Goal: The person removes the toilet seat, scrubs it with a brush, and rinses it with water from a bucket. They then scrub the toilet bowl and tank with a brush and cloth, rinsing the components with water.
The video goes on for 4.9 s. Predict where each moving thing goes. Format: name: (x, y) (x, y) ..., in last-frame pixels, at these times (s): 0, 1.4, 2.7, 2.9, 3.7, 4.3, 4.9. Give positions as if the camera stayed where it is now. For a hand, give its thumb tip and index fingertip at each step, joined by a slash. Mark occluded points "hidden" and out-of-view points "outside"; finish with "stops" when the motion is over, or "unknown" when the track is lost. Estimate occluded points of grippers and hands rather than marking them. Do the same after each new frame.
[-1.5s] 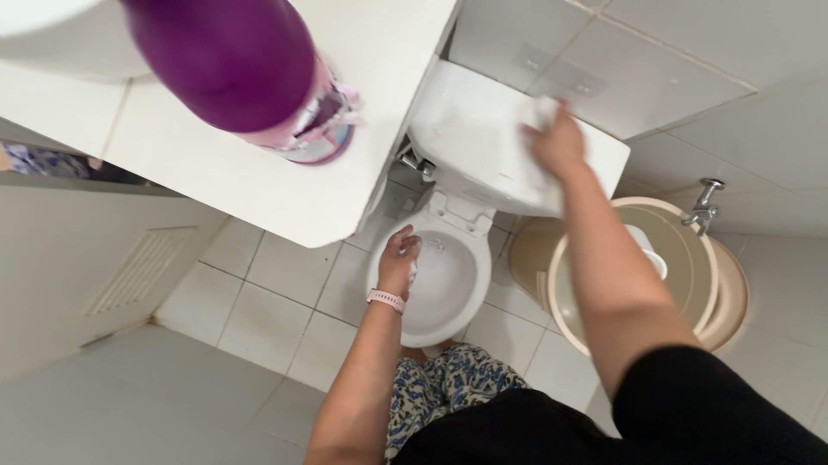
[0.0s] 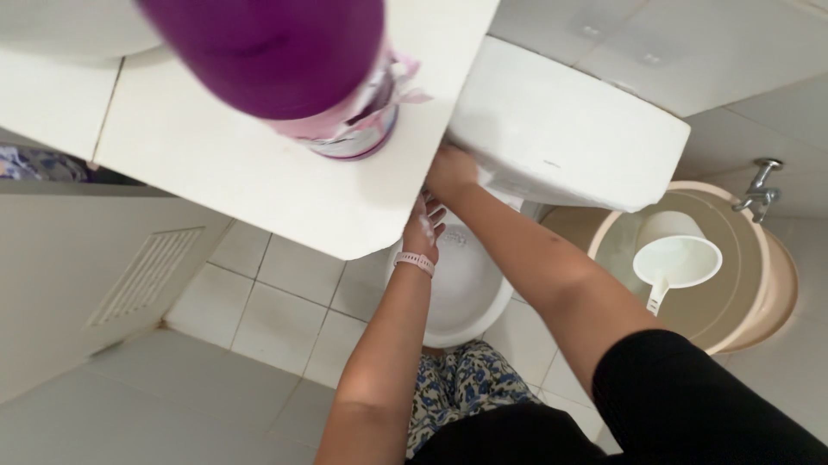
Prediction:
white hand scrub brush: (476, 168) (489, 162) (598, 195) (500, 158) (510, 79) (593, 48) (694, 109)
left hand: (417, 193)/(432, 192) (403, 205)/(420, 203) (401, 210)/(417, 208) (403, 211)/(421, 210) (415, 209)/(431, 208) (412, 201)/(427, 201) (517, 147)/(471, 121)
right hand: (428, 162)/(428, 156) (444, 160)/(443, 150) (555, 211)/(560, 200) (467, 170)/(468, 159) (467, 84)/(474, 71) (534, 53)/(531, 52) (650, 121)/(686, 115)

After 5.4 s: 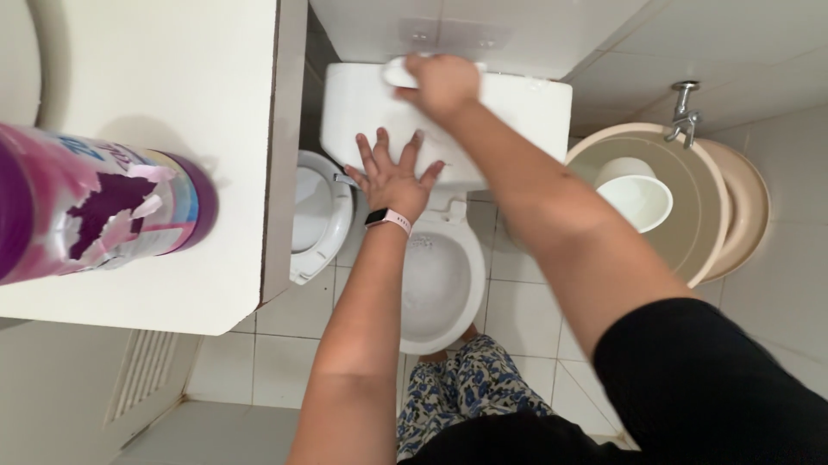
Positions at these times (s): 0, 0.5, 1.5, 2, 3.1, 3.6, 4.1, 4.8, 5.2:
white hand scrub brush: (420, 71) (449, 77) (550, 135) (500, 99) (444, 98) stops
left hand: (444, 170)/(421, 137) (443, 168)/(421, 138) (445, 174)/(418, 139) (449, 281)/(431, 254) (204, 381)/(195, 368) (161, 307)/(167, 286) (177, 279)/(187, 258) (203, 183)/(199, 169) (177, 153)/(175, 144)
right hand: (399, 96)/(415, 75) (432, 89)/(457, 83) (524, 141)/(555, 136) (492, 147)/(494, 96) (250, 324)/(249, 309) (241, 291)/(249, 281) (244, 304)/(253, 295) (301, 256)/(305, 252) (306, 229)/(309, 224)

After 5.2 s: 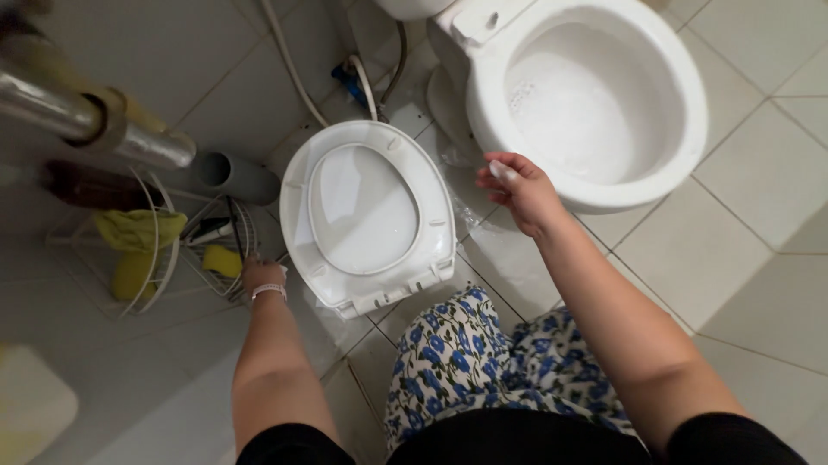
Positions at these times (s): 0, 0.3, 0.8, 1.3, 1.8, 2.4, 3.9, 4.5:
metal-handled toilet brush: hidden hidden (257, 297) (288, 317) (331, 328) (555, 147) (614, 110) (511, 75)
left hand: (268, 261)/(259, 255) (300, 261)/(267, 248) (298, 271)/(282, 272) (298, 307)/(299, 312) (336, 302)/(341, 304) (552, 192)/(546, 194) (501, 86)/(477, 91) (548, 83)/(468, 42)
right hand: (497, 166)/(489, 160) (491, 179)/(485, 172) (514, 205)/(507, 199) (517, 197)/(509, 191) (487, 300)/(475, 287) (623, 242)/(648, 196) (650, 133)/(623, 130) (538, 107)/(529, 113)

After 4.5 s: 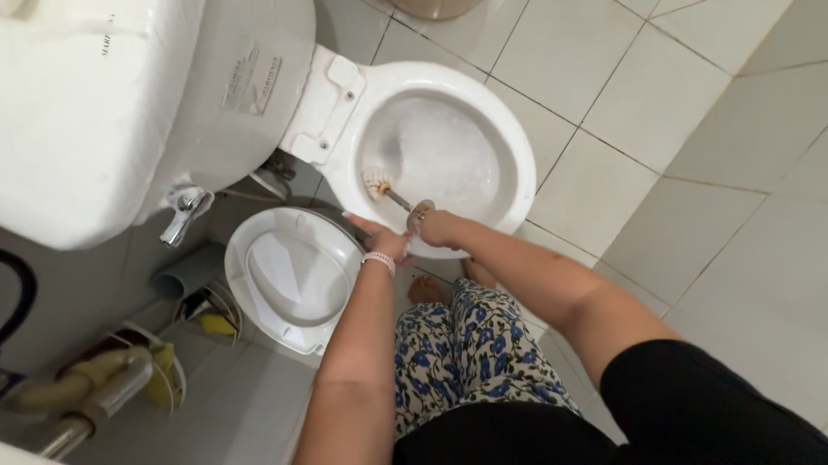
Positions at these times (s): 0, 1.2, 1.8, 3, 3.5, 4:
metal-handled toilet brush: (399, 200) (430, 162) (431, 154) (427, 160) (475, 158) (479, 214)
left hand: (410, 236)/(346, 221) (421, 235)/(350, 221) (426, 237)/(353, 218) (426, 237)/(352, 219) (421, 238)/(353, 221) (410, 243)/(374, 231)
right hand: (422, 225)/(421, 222) (454, 180)/(458, 171) (448, 169)/(450, 151) (429, 167)/(432, 164) (501, 160)/(490, 160) (505, 222)/(492, 217)

